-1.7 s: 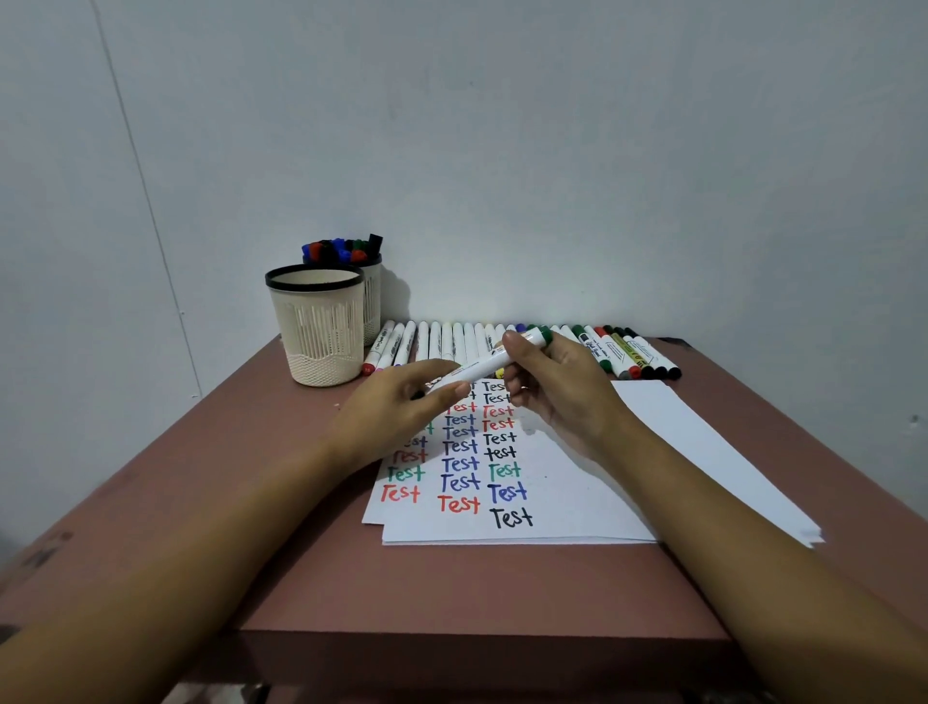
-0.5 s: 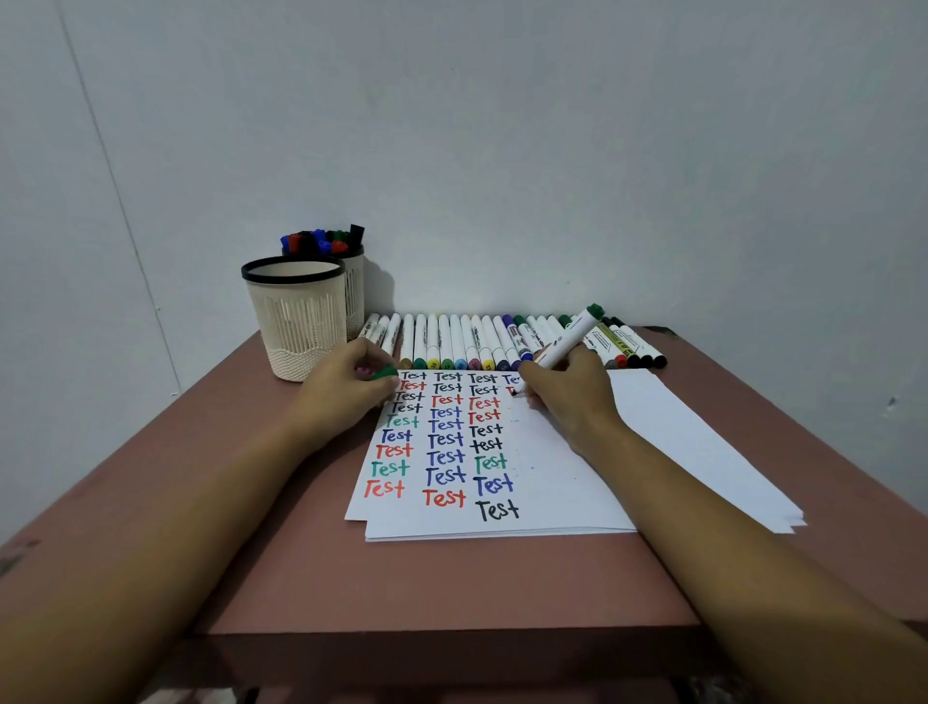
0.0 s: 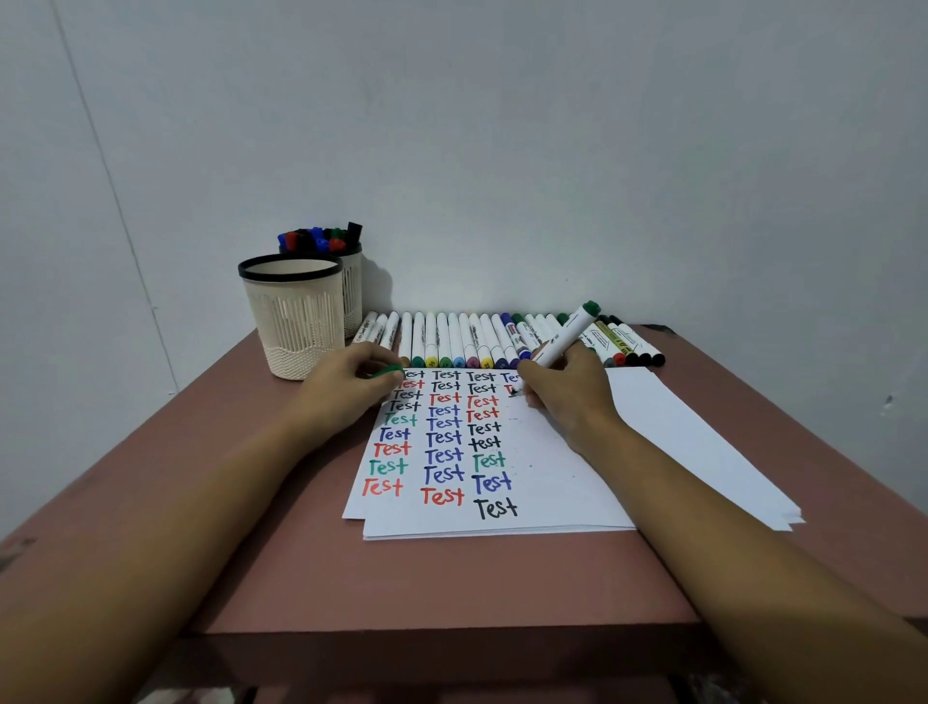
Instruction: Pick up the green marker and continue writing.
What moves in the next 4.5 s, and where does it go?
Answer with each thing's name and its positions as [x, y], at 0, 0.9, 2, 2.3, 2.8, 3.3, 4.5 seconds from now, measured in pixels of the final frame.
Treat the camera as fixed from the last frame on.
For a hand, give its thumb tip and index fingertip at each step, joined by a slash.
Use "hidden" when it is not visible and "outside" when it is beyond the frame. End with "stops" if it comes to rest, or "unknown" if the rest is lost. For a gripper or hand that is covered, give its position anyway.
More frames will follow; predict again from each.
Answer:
white marker with green ends: [560, 343] [563, 339] [573, 339] [572, 335] [587, 332] [526, 335] [510, 346]
green marker cap: [387, 370] [388, 372] [387, 373] [387, 373] [391, 369] [420, 361] [466, 366]
left hand: [402, 370]/[403, 359] [404, 374]/[399, 367] [403, 374]/[400, 367] [403, 373]/[401, 370] [406, 368]/[405, 362] [434, 363]/[435, 353] [470, 371]/[460, 372]
right hand: [518, 367]/[530, 363] [521, 364]/[534, 364] [535, 355]/[546, 354] [532, 356]/[546, 359] [544, 348]/[554, 344] [491, 340]/[491, 337] [483, 337]/[486, 355]

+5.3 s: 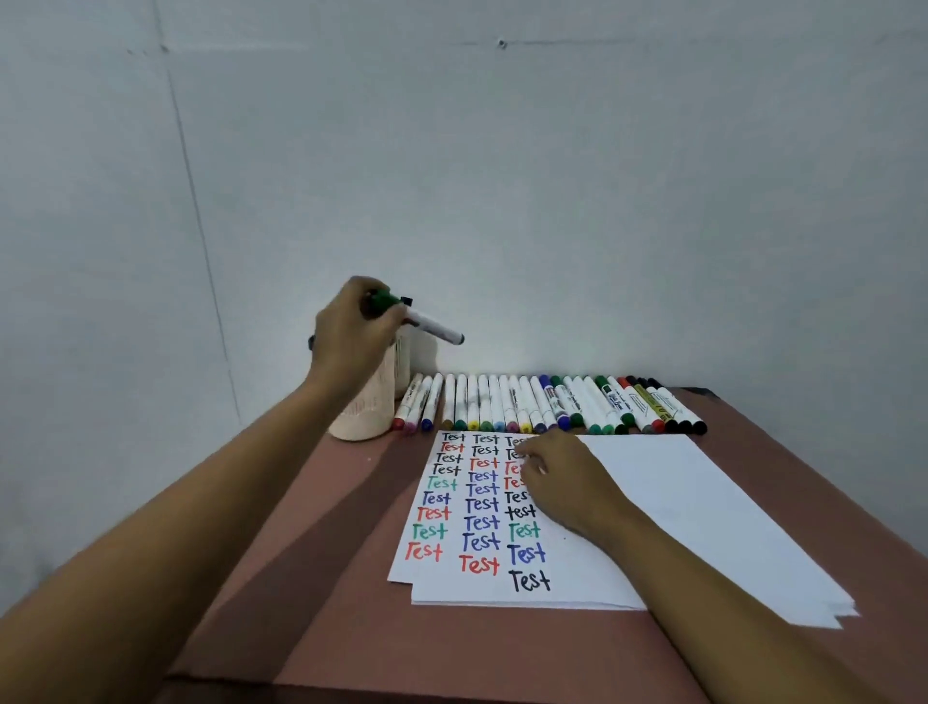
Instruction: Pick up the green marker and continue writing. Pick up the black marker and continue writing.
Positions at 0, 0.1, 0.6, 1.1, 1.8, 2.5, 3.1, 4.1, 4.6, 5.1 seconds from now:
white marker with green ends: [418, 319] [394, 294] [363, 287] hidden hidden hidden hidden hidden hidden hidden
green marker cap: [380, 302] [361, 263] [354, 253] hidden hidden hidden hidden hidden hidden hidden
black whiteboard marker: [680, 408] [680, 408] [680, 408] [680, 408] [680, 408] [673, 400] [661, 371] [560, 417] [599, 402] [612, 409]
black marker cap: [700, 427] [700, 427] [700, 427] [700, 427] [700, 427] hidden hidden hidden [470, 426] [448, 414]
left hand: [400, 301]/[389, 288] [375, 263]/[355, 242] [358, 262]/[354, 246] [361, 306]/[370, 309] [467, 445]/[472, 438] [470, 443]/[476, 431] [468, 437]/[474, 428] [518, 432]/[514, 421] [510, 420]/[498, 410] [463, 416]/[456, 392]
right hand: [526, 453]/[513, 437] [524, 451]/[512, 441] [518, 451]/[507, 441] [516, 450]/[507, 439] [524, 448]/[513, 446] [701, 421]/[703, 415] [692, 382]/[686, 394] [536, 408]/[540, 434] [583, 388]/[579, 399] [567, 439]/[573, 443]

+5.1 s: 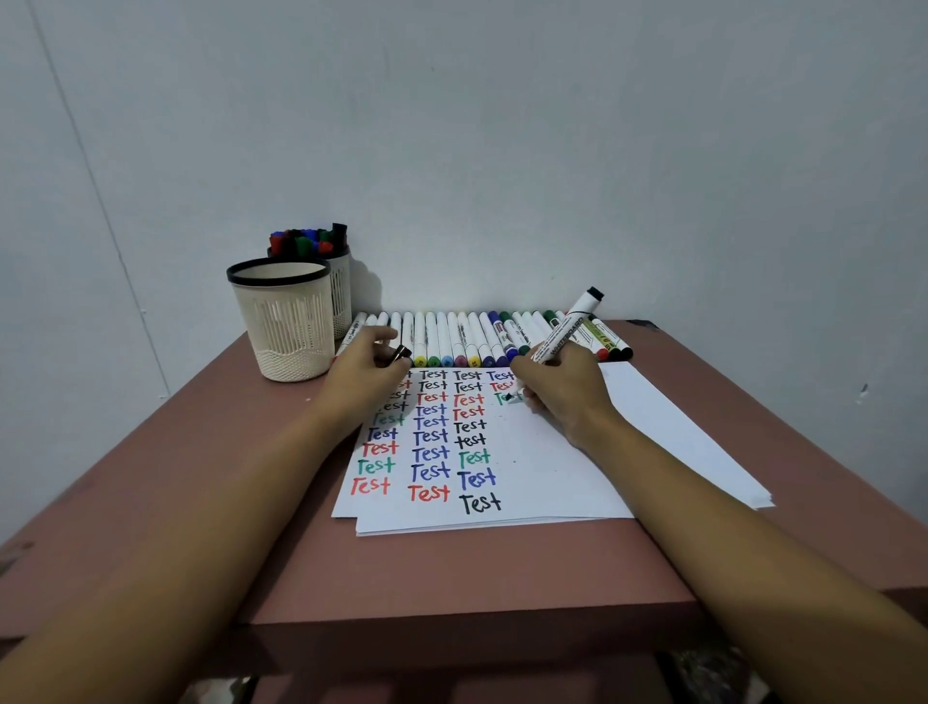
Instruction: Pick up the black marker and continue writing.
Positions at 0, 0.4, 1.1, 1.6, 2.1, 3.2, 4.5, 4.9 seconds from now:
black whiteboard marker: [560, 335] [549, 338] [551, 336] [555, 337] [558, 333] [569, 331] [532, 341] [525, 344]
black marker cap: [394, 353] [397, 355] [399, 356] [400, 357] [401, 357] [402, 358] [446, 367] [463, 366]
left hand: [408, 350]/[400, 326] [409, 358]/[397, 347] [411, 360]/[401, 348] [410, 362]/[402, 351] [412, 361]/[402, 350] [415, 364]/[405, 351] [467, 367]/[471, 355] [480, 368]/[474, 360]
right hand: [516, 369]/[521, 372] [504, 377]/[515, 377] [509, 373]/[521, 378] [511, 373]/[525, 378] [514, 369]/[525, 373] [522, 361]/[532, 370] [488, 341]/[489, 360] [489, 338]/[495, 361]

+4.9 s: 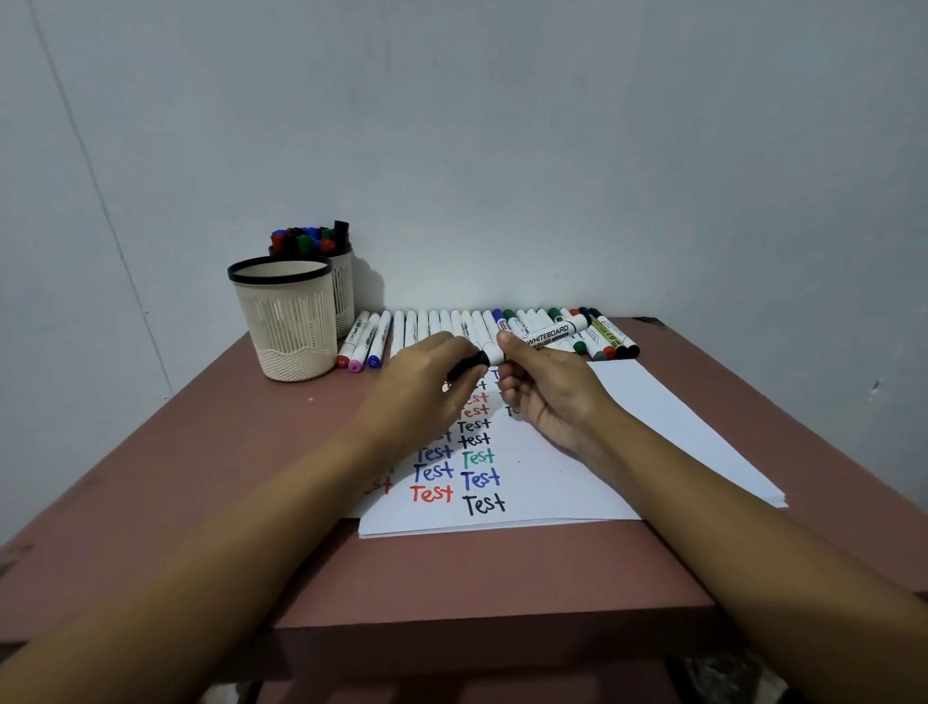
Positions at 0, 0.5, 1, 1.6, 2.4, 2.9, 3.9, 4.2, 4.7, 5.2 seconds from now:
black whiteboard marker: [531, 341] [450, 306] [267, 213] [262, 242] [256, 278] stops
black marker cap: [467, 364] [387, 289] [227, 156] [236, 210] [246, 272] stops
black whiteboard marker: [616, 334] [616, 334] [616, 334] [616, 334] [616, 334] [622, 323] [510, 344] [515, 346] [557, 335] [569, 343]
black marker cap: [634, 351] [634, 351] [634, 351] [634, 351] hidden hidden hidden [448, 378] [424, 369] [421, 371]
left hand: [485, 366]/[478, 359] [404, 293]/[407, 289] [245, 172]/[241, 150] [329, 261]/[328, 225] [427, 377]/[429, 368] [425, 373]/[429, 365] [474, 371]/[466, 362] [479, 365]/[466, 366] [461, 353]/[455, 353] [440, 372]/[430, 340]
right hand: [493, 335]/[500, 359] [538, 318]/[519, 343] [495, 382]/[492, 382] [494, 381]/[491, 374] [636, 339]/[631, 339] [648, 341]/[656, 333] [489, 331]/[492, 357] [491, 334]/[493, 363] [541, 314]/[537, 325] [525, 377]/[528, 378]

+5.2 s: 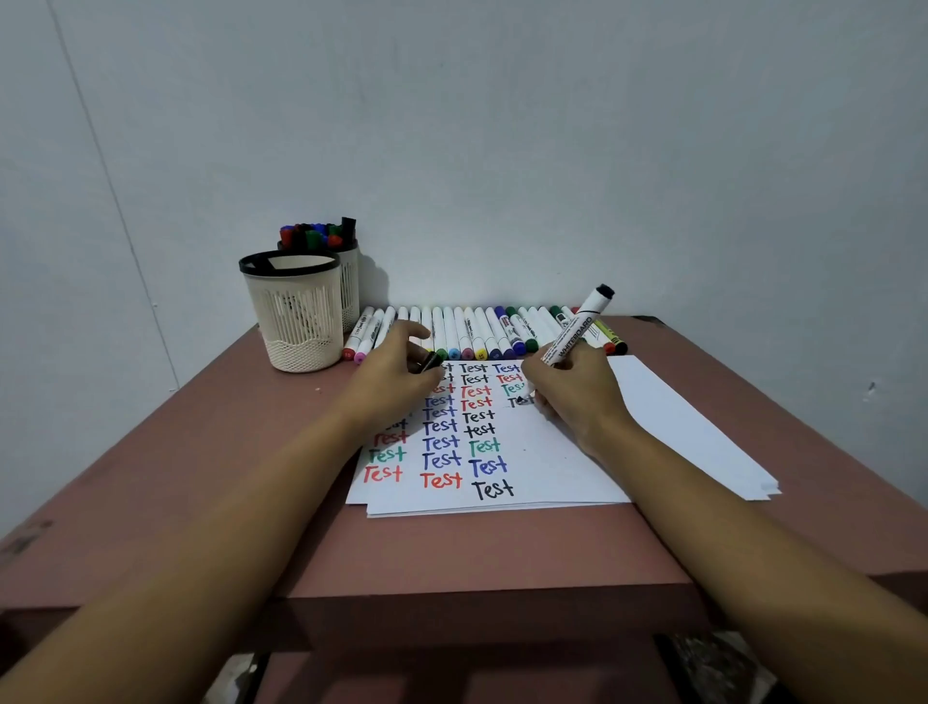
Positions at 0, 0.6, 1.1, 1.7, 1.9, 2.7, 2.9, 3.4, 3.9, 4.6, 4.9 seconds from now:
black whiteboard marker: [571, 332] [561, 334] [559, 333] [566, 332] [565, 332] [574, 332] [578, 331] [576, 331] [596, 319] [545, 338] [542, 338]
black marker cap: [426, 361] [432, 359] [433, 361] [433, 361] [433, 361] [433, 363] [433, 362] [433, 363] [448, 357] [459, 366] [468, 370]
left hand: [445, 364]/[435, 333] [443, 364]/[436, 355] [444, 365]/[437, 356] [444, 364]/[438, 355] [445, 364]/[438, 354] [445, 363]/[438, 353] [445, 363]/[439, 354] [445, 363]/[439, 354] [462, 360]/[464, 343] [482, 368]/[485, 358] [486, 371]/[482, 363]
right hand: [527, 369]/[530, 370] [519, 374]/[529, 375] [517, 375]/[530, 378] [525, 369]/[536, 373] [524, 369]/[536, 374] [531, 367]/[542, 373] [533, 359]/[541, 368] [533, 360]/[542, 368] [549, 334]/[551, 340] [502, 338]/[509, 363] [501, 338]/[512, 359]

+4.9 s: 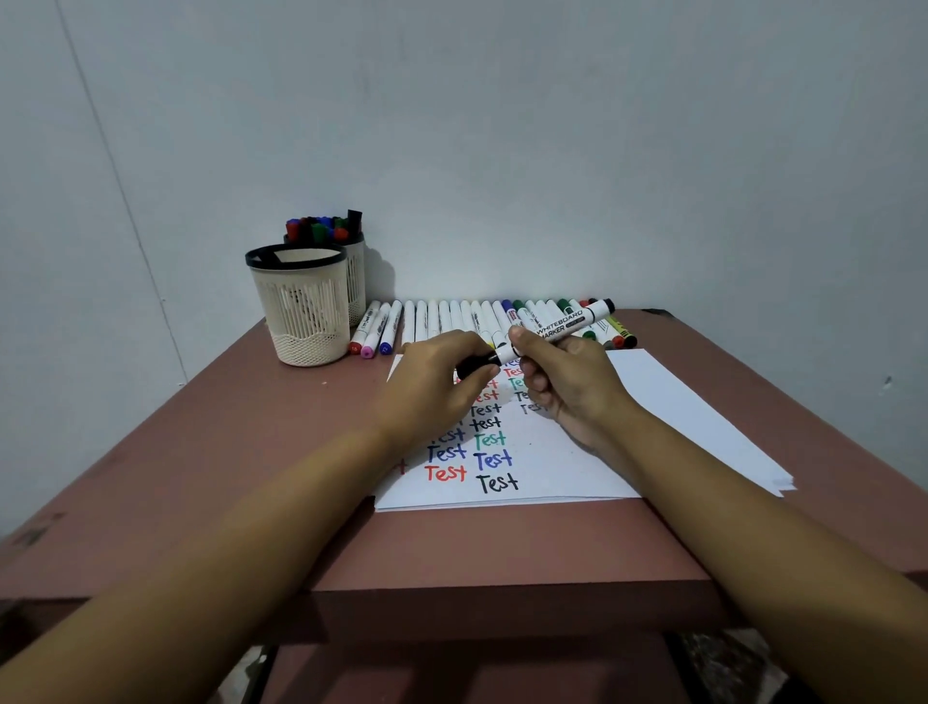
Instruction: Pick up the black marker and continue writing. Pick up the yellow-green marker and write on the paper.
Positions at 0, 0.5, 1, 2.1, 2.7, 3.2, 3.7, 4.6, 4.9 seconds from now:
black whiteboard marker: [551, 331] [539, 324] [395, 268] [292, 250] stops
black marker cap: [476, 363] [468, 337] [347, 249] [288, 235] stops
yellow-green marker: [619, 328] [619, 328] [619, 328] [619, 328] [619, 328] [619, 328] [621, 285] [543, 336] [542, 332]
left hand: [493, 365]/[490, 357] [482, 343]/[481, 334] [370, 259]/[359, 242] [403, 274]/[404, 265] [451, 370]/[451, 353] [452, 371]/[453, 352] [450, 366]/[451, 350] [497, 366]/[492, 354] [504, 356]/[491, 371]
right hand: [509, 331]/[520, 352] [527, 305]/[521, 334] [500, 375]/[505, 398] [500, 375]/[497, 377] [527, 341]/[522, 349] [628, 337]/[636, 333] [655, 301]/[655, 303] [513, 330]/[512, 352] [514, 322]/[514, 350]

